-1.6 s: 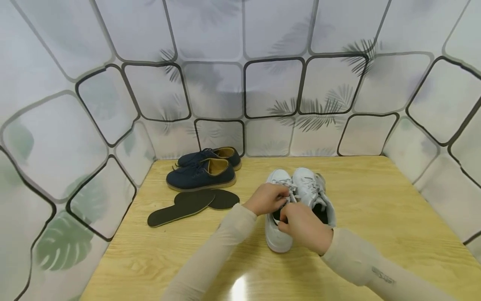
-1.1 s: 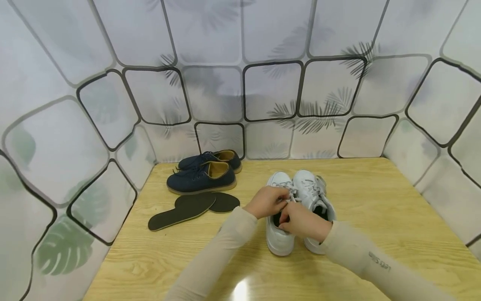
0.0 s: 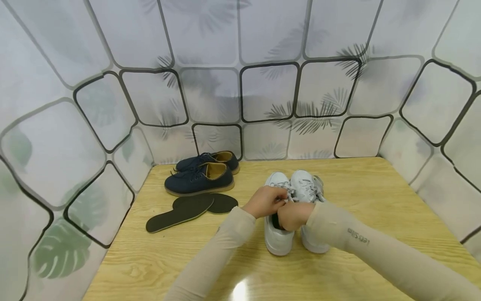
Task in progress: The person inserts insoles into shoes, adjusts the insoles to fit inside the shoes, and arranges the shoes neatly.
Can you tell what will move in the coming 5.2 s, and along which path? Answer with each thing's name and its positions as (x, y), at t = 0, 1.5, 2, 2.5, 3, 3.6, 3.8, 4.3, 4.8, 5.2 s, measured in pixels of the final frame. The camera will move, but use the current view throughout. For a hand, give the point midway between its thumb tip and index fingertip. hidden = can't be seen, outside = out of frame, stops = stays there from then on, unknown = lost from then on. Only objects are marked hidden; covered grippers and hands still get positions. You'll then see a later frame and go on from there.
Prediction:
white sneaker: (279, 216) (280, 204) (284, 205) (295, 200) (308, 193) (310, 192) (304, 193) stops
white sneaker: (309, 195) (313, 209) (313, 209) (323, 206) (332, 202) stops
left hand: (285, 201) (270, 210) (272, 207) (280, 202) (291, 202) (294, 200) (289, 196) (238, 155) (237, 162) (242, 159)

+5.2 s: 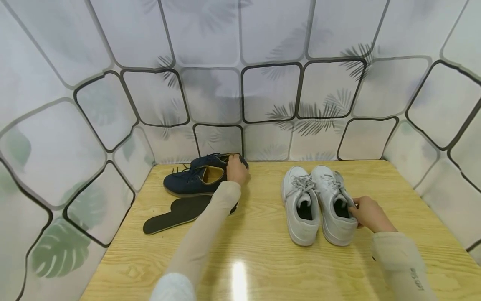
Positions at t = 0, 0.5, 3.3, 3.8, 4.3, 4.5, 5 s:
navy lace-up shoe: (217, 161) (252, 176) (271, 217) stops
black insole: (176, 217) (176, 217) (229, 195) (253, 198) (271, 197) stops
left hand: (242, 160) (266, 183) (226, 193) (259, 200) (239, 189) (249, 202) (260, 200)
right hand: (350, 207) (350, 207) (353, 180) (274, 205) (285, 202) (284, 203) (279, 198)

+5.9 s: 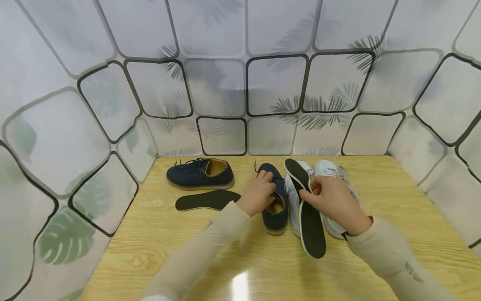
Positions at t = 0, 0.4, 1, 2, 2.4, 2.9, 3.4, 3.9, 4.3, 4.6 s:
navy lace-up shoe: (275, 198) (273, 198) (271, 190) (272, 189) (272, 187) (272, 191) (272, 189) (271, 191) (269, 195) (269, 195)
black insole: (307, 209) (306, 229) (277, 221) (278, 235) (275, 223) (273, 221) (270, 219) (266, 207) stops
right hand: (307, 194) (301, 213) (274, 208) (268, 219) (268, 210) (267, 221) (268, 212) (264, 219) (269, 207) (267, 202)

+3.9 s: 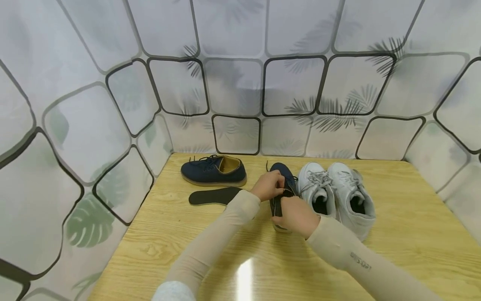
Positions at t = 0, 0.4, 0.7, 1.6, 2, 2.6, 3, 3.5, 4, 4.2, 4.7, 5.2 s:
navy lace-up shoe: (213, 171) (213, 171) (213, 171) (213, 171) (213, 171) (213, 171) (213, 171) (215, 172) (243, 177) (251, 183) (256, 192) (257, 192)
left hand: (282, 190) (282, 190) (281, 189) (283, 190) (284, 190) (251, 200) (244, 188) (245, 168) (259, 193) (262, 201) (266, 214) (268, 212)
right hand: (277, 217) (283, 206) (280, 201) (276, 217) (275, 216) (277, 219) (275, 215) (278, 213) stops

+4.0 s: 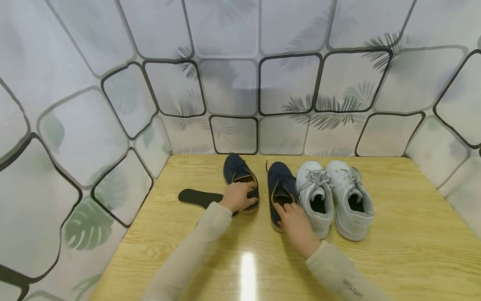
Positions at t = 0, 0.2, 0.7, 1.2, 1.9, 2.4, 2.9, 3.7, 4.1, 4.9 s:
navy lace-up shoe: (283, 193) (283, 194) (282, 194) (281, 195) (281, 194) (281, 194) (281, 194) (275, 185) stops
navy lace-up shoe: (240, 177) (248, 183) (253, 192) stops
black insole: (206, 199) (206, 199) (206, 199) (206, 199) (206, 199) (210, 202) (205, 186) (282, 190) (283, 197) (277, 195)
left hand: (256, 193) (259, 201) (263, 214) (266, 212) unknown
right hand: (276, 213) (276, 213) (275, 212) (276, 213) (280, 215) (281, 217) (279, 217) (288, 184) (287, 185) (275, 194)

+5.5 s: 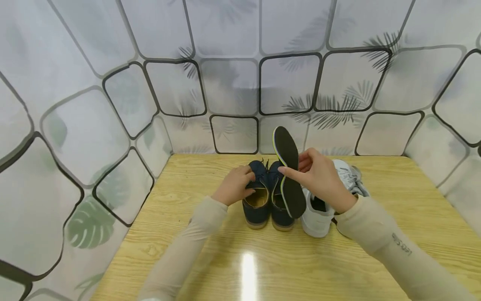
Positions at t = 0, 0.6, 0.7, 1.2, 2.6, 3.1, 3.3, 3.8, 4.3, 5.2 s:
black insole: (290, 172) (281, 230) (276, 224) (264, 212) (255, 201) (249, 200) (249, 199) (252, 197) stops
right hand: (288, 169) (270, 209) (264, 208) (250, 195) (251, 220) (249, 206) (250, 204) (257, 208) (253, 217) (253, 215)

